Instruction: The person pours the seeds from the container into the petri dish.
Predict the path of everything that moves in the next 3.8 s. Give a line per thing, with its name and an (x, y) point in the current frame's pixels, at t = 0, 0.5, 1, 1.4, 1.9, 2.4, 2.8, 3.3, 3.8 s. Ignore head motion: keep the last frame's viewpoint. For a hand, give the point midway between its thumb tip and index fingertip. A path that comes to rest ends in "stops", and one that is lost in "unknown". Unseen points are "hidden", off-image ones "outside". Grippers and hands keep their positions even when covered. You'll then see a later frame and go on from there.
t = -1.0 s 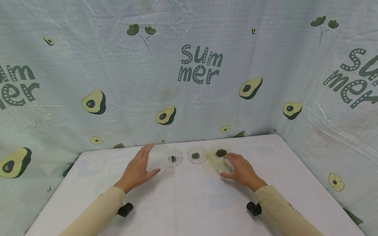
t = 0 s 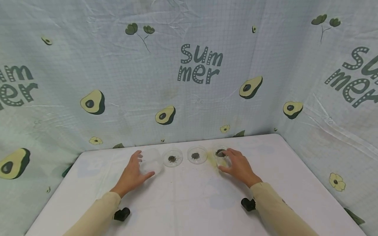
clear petri dish lid: (223, 159) (222, 156) (222, 155) (220, 152) stops
right hand: (219, 160) (218, 156) (217, 154) (216, 152) (215, 151) (215, 151) (214, 150) stops

